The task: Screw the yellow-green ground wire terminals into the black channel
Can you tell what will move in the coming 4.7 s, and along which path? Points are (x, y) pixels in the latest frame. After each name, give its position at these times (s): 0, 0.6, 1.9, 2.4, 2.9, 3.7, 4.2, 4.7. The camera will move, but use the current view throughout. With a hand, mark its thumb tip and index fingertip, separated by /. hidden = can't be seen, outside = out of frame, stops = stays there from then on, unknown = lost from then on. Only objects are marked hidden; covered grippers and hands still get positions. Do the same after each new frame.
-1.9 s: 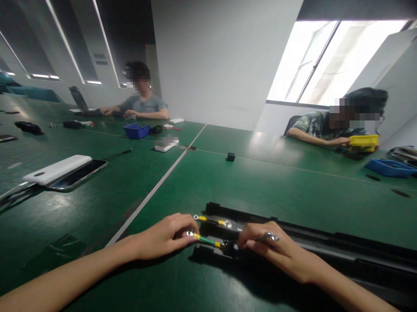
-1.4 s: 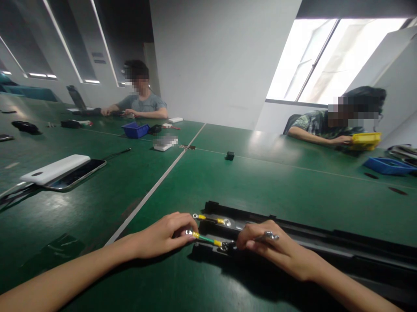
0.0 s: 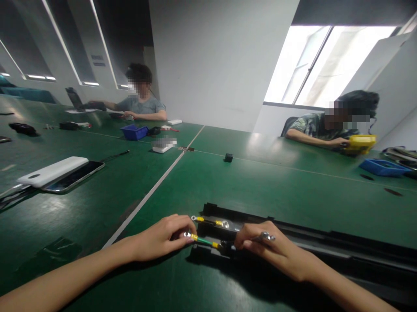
small metal wrench: (248, 240) (249, 239) (247, 238) (246, 231) (246, 233) (249, 228) (246, 232) (246, 233)
right hand: (244, 241)/(238, 250) (246, 240)/(239, 250) (242, 241)/(237, 247) (241, 232)/(237, 238) (241, 234)/(237, 240) (247, 227)/(241, 235) (241, 232)/(236, 238) (241, 234)/(237, 240)

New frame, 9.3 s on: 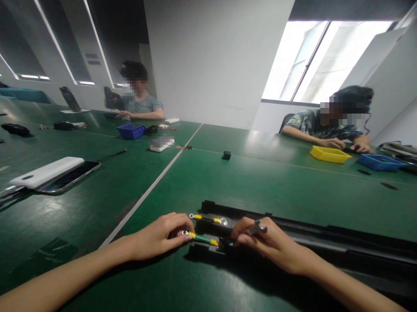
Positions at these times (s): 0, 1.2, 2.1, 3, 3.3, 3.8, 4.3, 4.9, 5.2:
right hand: (238, 236)/(234, 243) (237, 242)/(236, 246) (237, 242)/(238, 246) (240, 234)/(237, 241) (242, 231)/(238, 240) (241, 227)/(237, 236) (239, 231)/(236, 237) (237, 242)/(236, 246) (238, 243)/(236, 246)

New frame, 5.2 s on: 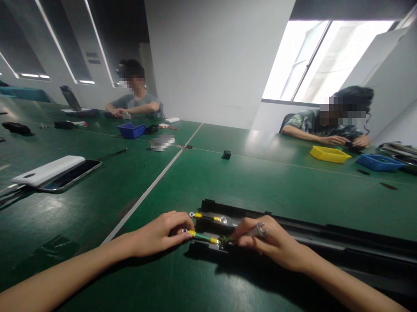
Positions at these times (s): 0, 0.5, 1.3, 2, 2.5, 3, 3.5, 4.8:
right hand: (238, 241)/(237, 244) (245, 224)/(239, 234) (239, 229)/(235, 237) (238, 236)/(236, 242) (239, 238)/(236, 242) (238, 239)/(236, 243) (239, 241)/(237, 244) (239, 249)/(234, 246)

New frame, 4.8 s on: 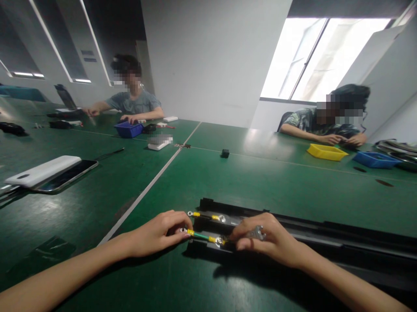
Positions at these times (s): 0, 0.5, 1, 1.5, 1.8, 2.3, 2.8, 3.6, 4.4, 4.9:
small metal wrench: (244, 236) (246, 239) (245, 238) (246, 237) (246, 238) (246, 237) (245, 238) (245, 236) (243, 228) (241, 228)
right hand: (237, 248)/(233, 244) (238, 250)/(233, 246) (238, 252)/(233, 246) (237, 252)/(233, 246) (237, 251)/(233, 245) (238, 252)/(233, 246) (237, 251)/(233, 245) (239, 247)/(234, 245) (241, 224)/(232, 232) (237, 231)/(231, 234)

